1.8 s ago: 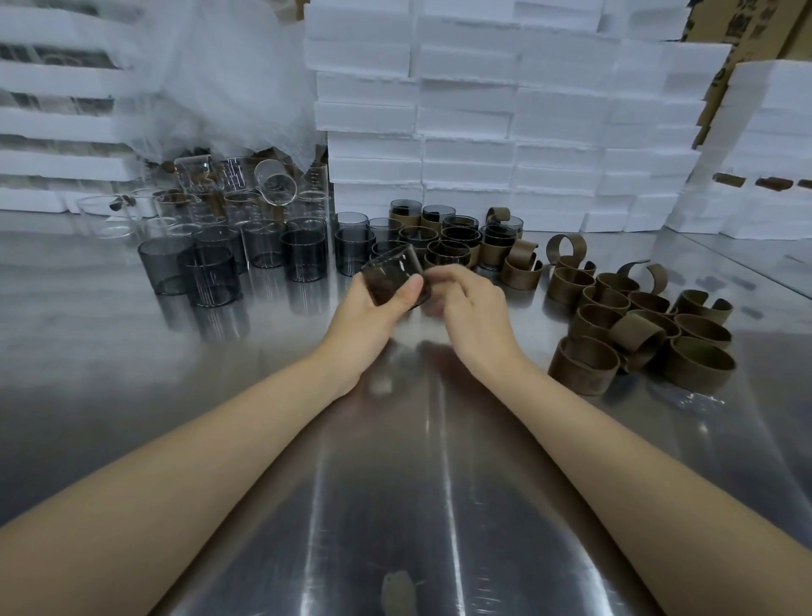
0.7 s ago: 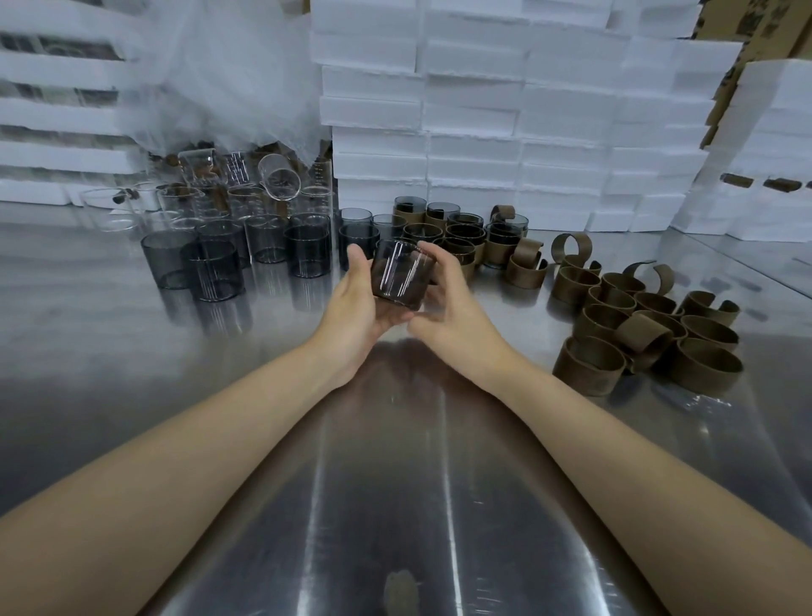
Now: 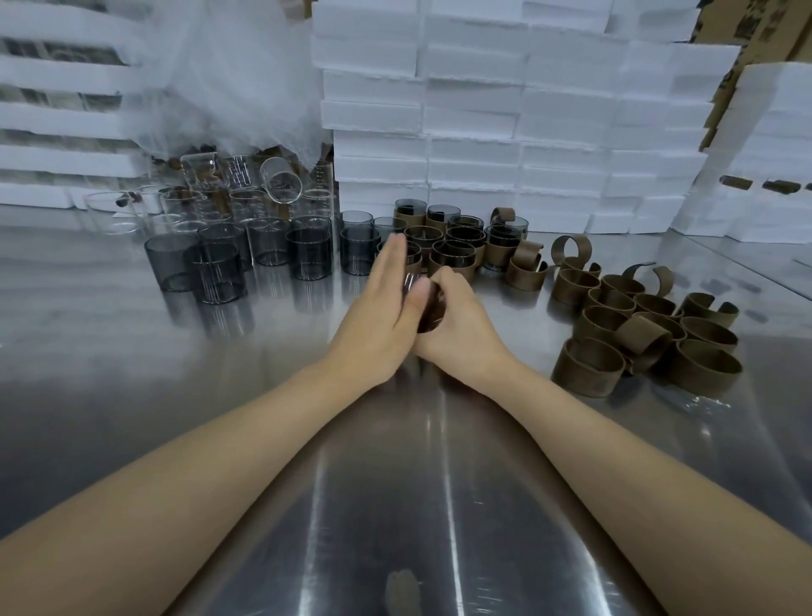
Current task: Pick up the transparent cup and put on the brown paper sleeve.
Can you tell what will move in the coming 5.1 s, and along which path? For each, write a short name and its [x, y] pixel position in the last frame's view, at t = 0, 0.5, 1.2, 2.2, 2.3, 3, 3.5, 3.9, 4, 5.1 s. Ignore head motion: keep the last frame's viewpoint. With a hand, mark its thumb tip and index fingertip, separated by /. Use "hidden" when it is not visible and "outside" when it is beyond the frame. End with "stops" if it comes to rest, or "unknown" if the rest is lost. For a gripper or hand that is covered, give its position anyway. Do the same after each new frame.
smoky transparent glass cup: [424, 302] [414, 297] [408, 286] [402, 288] [396, 288] [425, 297] [429, 300] [423, 301] [424, 301] [434, 302]
brown paper sleeve: [589, 367] [589, 367] hidden [456, 328] [453, 306] [429, 290] [432, 294] [425, 299] [426, 299] [434, 298]
left hand: [420, 277]/[402, 233] [380, 245]/[431, 276] [406, 260]/[424, 271] [384, 252]/[387, 261] [369, 245]/[392, 262] [420, 285]/[424, 264] [429, 298]/[441, 271] [416, 310]/[437, 274] [416, 312]/[439, 274] [429, 325]/[425, 260]
right hand: [395, 332]/[422, 306] [426, 344]/[417, 285] [527, 331]/[533, 317] [465, 297]/[445, 292] [464, 278]/[449, 273] [448, 266]/[462, 275] [451, 271]/[464, 279] [429, 287]/[455, 289] [433, 290]/[455, 290] [455, 295]/[434, 279]

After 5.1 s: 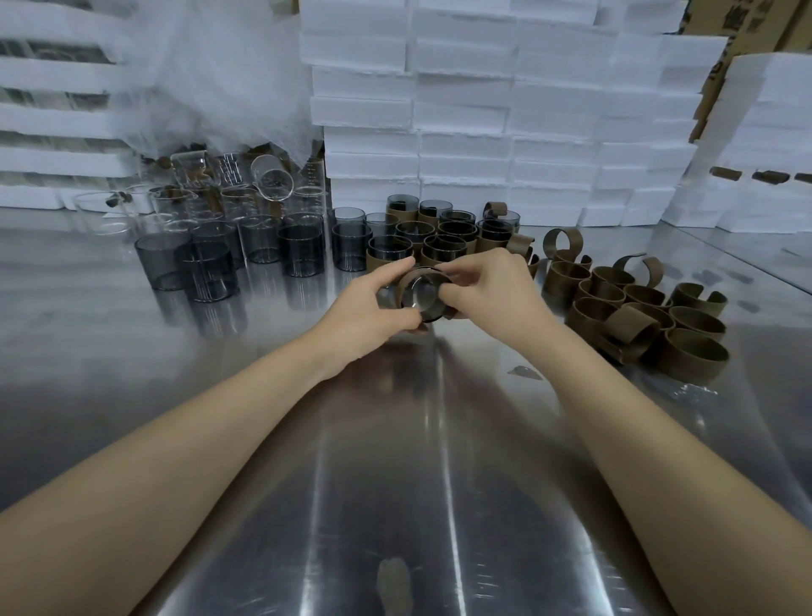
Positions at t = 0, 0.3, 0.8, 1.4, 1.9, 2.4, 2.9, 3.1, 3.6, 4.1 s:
smoky transparent glass cup: [425, 296] [426, 300] [417, 300] [422, 281] [430, 279] [429, 276] [429, 273] [430, 276] [430, 286] [416, 289]
left hand: [421, 319]/[416, 255] [415, 319]/[425, 260] [402, 315]/[424, 264] [413, 270]/[430, 283] [416, 251]/[437, 269] [413, 253]/[437, 268] [413, 255]/[435, 267] [418, 266]/[432, 269] [421, 324]/[421, 247] [401, 323]/[414, 264]
right hand: [446, 289]/[424, 274] [447, 289]/[434, 278] [415, 287]/[444, 289] [436, 250]/[407, 266] [455, 235]/[412, 256] [453, 237]/[430, 231] [452, 236]/[432, 230] [453, 236]/[428, 235] [447, 261]/[419, 255] [447, 278]/[415, 269]

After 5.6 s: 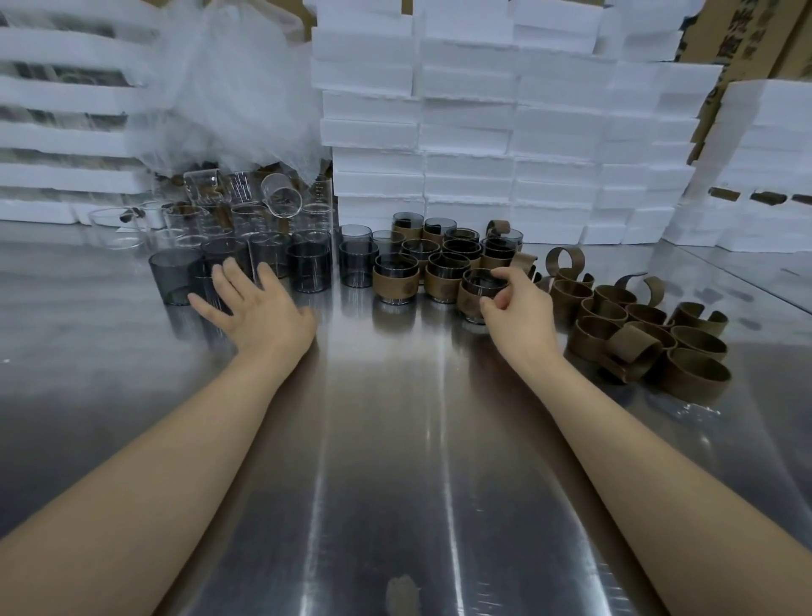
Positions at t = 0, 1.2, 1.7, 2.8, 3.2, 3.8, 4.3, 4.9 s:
smoky transparent glass cup: [480, 296] [463, 274] stops
brown paper sleeve: [476, 301] [463, 282] stops
smoky transparent glass cup: [221, 285] [407, 317] [431, 309] [428, 315] [429, 317] [414, 328] [413, 328] [419, 320]
left hand: [298, 305]/[256, 266] [422, 318]/[410, 287] [435, 343]/[432, 274] [411, 332]/[419, 277] [403, 310]/[420, 282] [415, 296]/[406, 298] [434, 333]/[401, 291] [423, 348]/[426, 292]
right hand: [487, 294]/[493, 266] [416, 350]/[427, 285] [417, 341]/[418, 278] [413, 351]/[410, 289] [411, 355]/[410, 288] [416, 360]/[399, 293] [414, 363]/[396, 281] [414, 353]/[398, 293]

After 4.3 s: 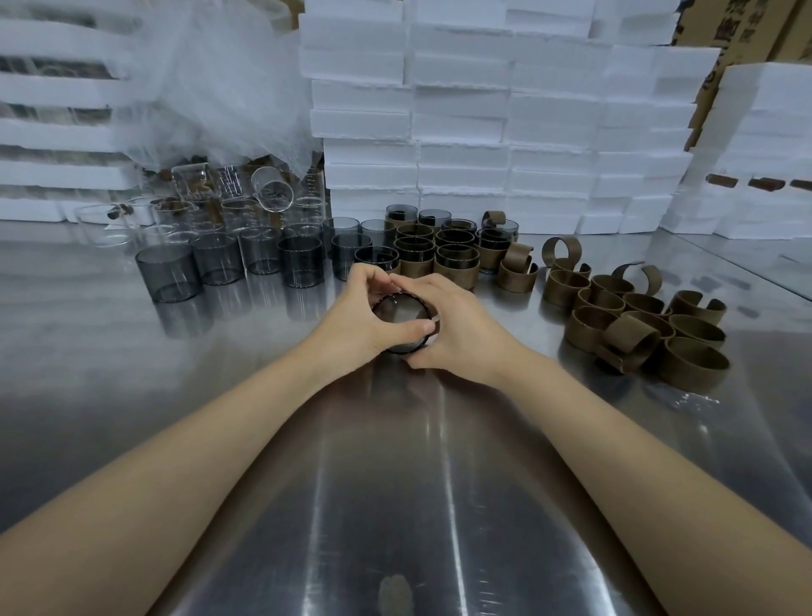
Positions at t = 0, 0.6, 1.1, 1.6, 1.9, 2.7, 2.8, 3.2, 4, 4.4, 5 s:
smoky transparent glass cup: [403, 321] [410, 312] [412, 310] [411, 293] [411, 304] [403, 309] [403, 308] [400, 309] [406, 308] [412, 300] [422, 287]
left hand: [427, 326]/[393, 284] [416, 341]/[419, 284] [385, 323]/[415, 287] [415, 303]/[408, 250] [436, 326]/[427, 258] [413, 284]/[426, 284] [437, 328]/[424, 288] [436, 314]/[420, 290] [400, 273]/[417, 260] [418, 286]/[425, 273] [392, 288]/[429, 264]
right hand: [408, 357]/[388, 274] [408, 346]/[390, 286] [408, 348]/[388, 290] [421, 274]/[396, 291] [421, 270]/[387, 316] [417, 285]/[383, 327] [417, 284]/[381, 325] [413, 282]/[377, 321] [418, 280]/[390, 325] [423, 278]/[392, 324] [399, 318]/[419, 294]

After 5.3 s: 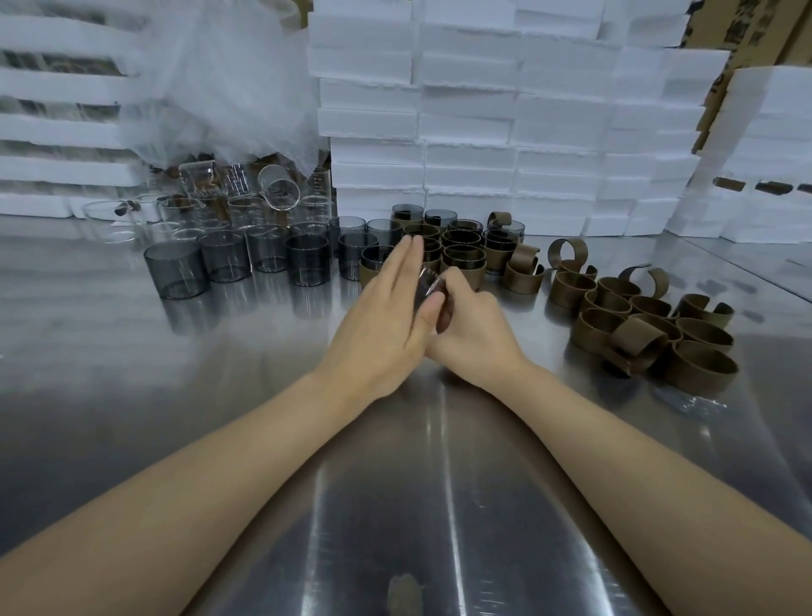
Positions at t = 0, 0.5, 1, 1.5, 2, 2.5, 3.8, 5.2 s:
smoky transparent glass cup: [431, 297] [400, 312] [423, 285] [451, 309] [404, 277] [394, 295] [402, 297] [429, 309]
brown paper sleeve: [595, 330] [595, 330] [595, 330] [595, 330] [595, 330] [595, 330] [465, 324] [446, 288]
left hand: [436, 290]/[418, 233] [362, 257]/[424, 287] [450, 290]/[448, 290] [477, 339]/[462, 291] [422, 272]/[413, 261] [372, 261]/[397, 263] [366, 246]/[412, 273] [426, 280]/[440, 282]
right hand: [410, 334]/[436, 304] [406, 338]/[402, 275] [455, 307]/[430, 304] [484, 239]/[426, 264] [425, 282]/[399, 312] [513, 327]/[525, 308] [469, 311]/[477, 311] [456, 268]/[438, 256]

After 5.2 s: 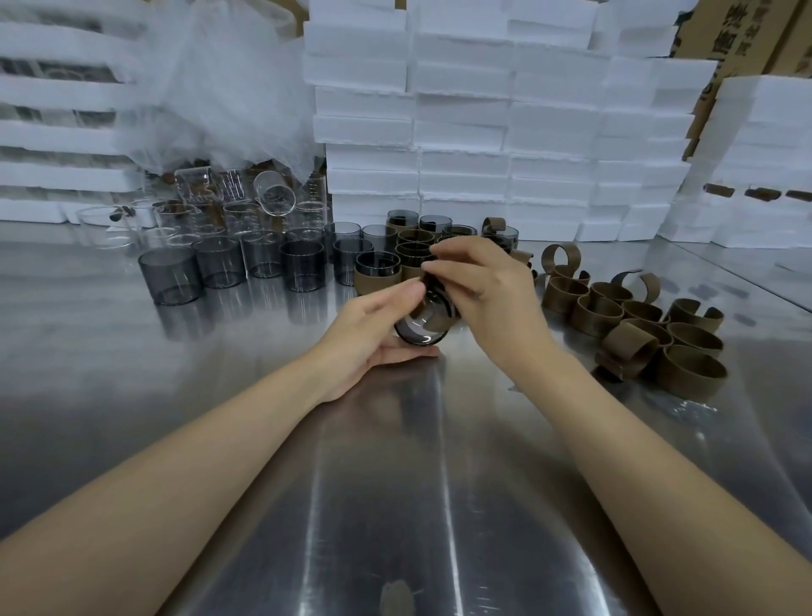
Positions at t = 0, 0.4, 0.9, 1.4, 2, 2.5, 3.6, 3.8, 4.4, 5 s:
smoky transparent glass cup: [422, 315] [417, 307] [416, 307] [420, 307] [434, 286] [432, 296] [417, 284] [414, 284] [421, 310] [437, 307]
brown paper sleeve: [438, 295] [423, 288] [418, 302] [420, 303] [435, 283] [432, 299] [418, 287] [416, 287] [417, 319] [430, 313]
left hand: [419, 286]/[434, 288] [411, 297]/[425, 283] [408, 324]/[426, 285] [408, 325]/[430, 280] [422, 285]/[435, 277] [419, 283]/[430, 291] [413, 330]/[403, 260] [411, 329]/[402, 262] [399, 340]/[413, 281] [339, 304]/[306, 259]
right hand: [449, 274]/[431, 262] [444, 276]/[421, 242] [430, 282]/[418, 260] [433, 287]/[423, 271] [458, 250]/[416, 270] [452, 264]/[422, 270] [442, 275]/[419, 264] [443, 291]/[421, 260] [400, 309]/[426, 272] [433, 306]/[450, 263]

